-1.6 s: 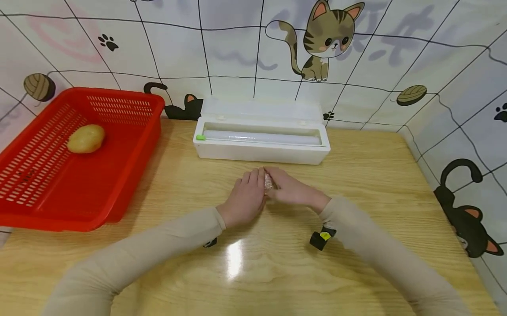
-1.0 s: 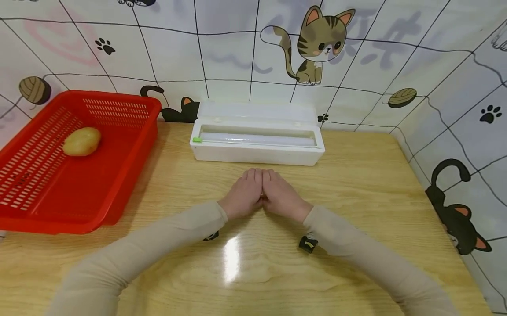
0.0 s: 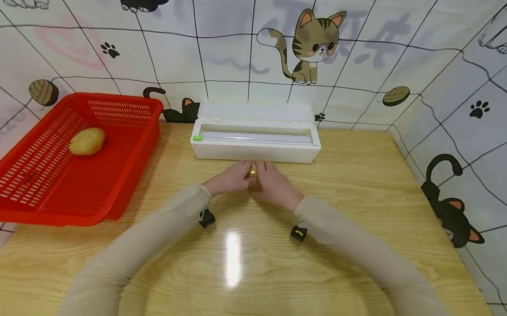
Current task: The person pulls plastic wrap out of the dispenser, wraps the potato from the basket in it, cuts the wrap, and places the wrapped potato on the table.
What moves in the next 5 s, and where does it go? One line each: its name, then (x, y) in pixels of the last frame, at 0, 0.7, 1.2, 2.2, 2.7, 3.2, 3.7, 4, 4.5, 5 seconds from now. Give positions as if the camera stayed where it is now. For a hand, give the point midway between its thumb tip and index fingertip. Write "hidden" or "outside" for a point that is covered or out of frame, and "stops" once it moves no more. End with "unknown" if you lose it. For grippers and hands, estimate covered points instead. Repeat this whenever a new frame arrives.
brownish potato in plastic wrap: (253, 175) (253, 176) (255, 174) (255, 172) (255, 175) (252, 172) (254, 176) (271, 179) (342, 170) (377, 156)
left hand: (258, 174) (261, 175) (260, 173) (257, 171) (260, 173) (247, 174) (233, 179) (231, 182) stops
right hand: (258, 179) (257, 177) (258, 174) (257, 175) (256, 174) (256, 179) (253, 177) (271, 180) (342, 171) (375, 152)

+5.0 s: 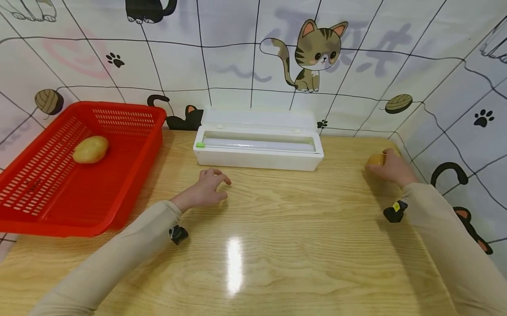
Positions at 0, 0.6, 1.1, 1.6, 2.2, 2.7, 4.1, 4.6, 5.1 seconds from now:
clear plastic wrap sheet: hidden hidden hidden hidden (252, 142) (251, 140) (258, 136) (259, 134) (260, 130)
left hand: (231, 190) (214, 158) (215, 152) (218, 145) (217, 138) (217, 134) (218, 125) (215, 119) (214, 112)
right hand: (379, 160) (354, 147) (310, 153) (305, 147) (289, 147) (287, 146) (310, 133) (312, 130) (315, 124)

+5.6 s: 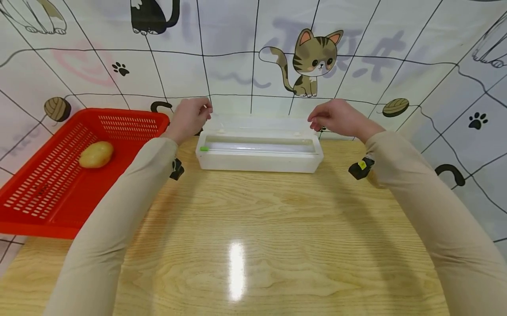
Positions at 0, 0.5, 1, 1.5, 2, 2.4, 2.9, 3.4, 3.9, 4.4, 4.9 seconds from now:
clear plastic wrap sheet: (260, 131) (260, 128) (260, 125) (260, 121) (261, 118) (262, 114) (263, 109) (264, 104) (266, 99) (266, 94) (266, 88)
left hand: (214, 111) (212, 105) (207, 103) (205, 93) (205, 84) (204, 76) (203, 63) (202, 50) (199, 37) (195, 23) (190, 13)
right hand: (316, 121) (320, 113) (323, 106) (325, 98) (330, 90) (333, 83) (336, 72) (346, 60) (352, 46) (361, 33) (368, 20)

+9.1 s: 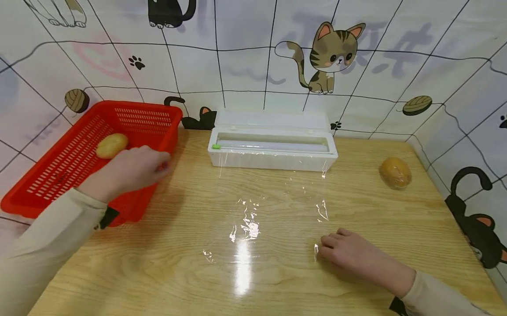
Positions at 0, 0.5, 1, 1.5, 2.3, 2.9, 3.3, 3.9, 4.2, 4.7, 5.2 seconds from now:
yellow potato: (112, 146) (112, 146) (112, 148) (113, 149) (145, 128) (206, 141) (249, 180) (271, 211) (273, 213) stops
left hand: (170, 175) (123, 144) unknown
right hand: (328, 258) (327, 253) (325, 250) (329, 249) (327, 247) (324, 246) (322, 248) stops

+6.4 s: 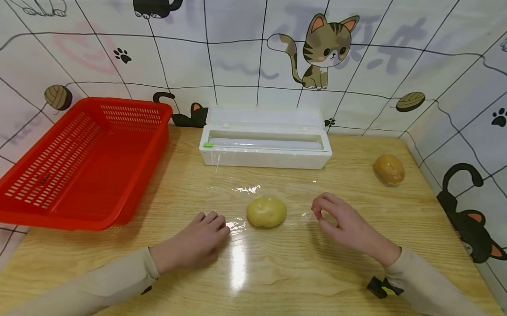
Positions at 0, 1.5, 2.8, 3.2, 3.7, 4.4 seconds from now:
left hand: (222, 243) (223, 199) (226, 207) (220, 207) (218, 207) (206, 210)
right hand: (324, 219) (318, 204) (311, 216) (311, 217) (311, 219) (322, 216)

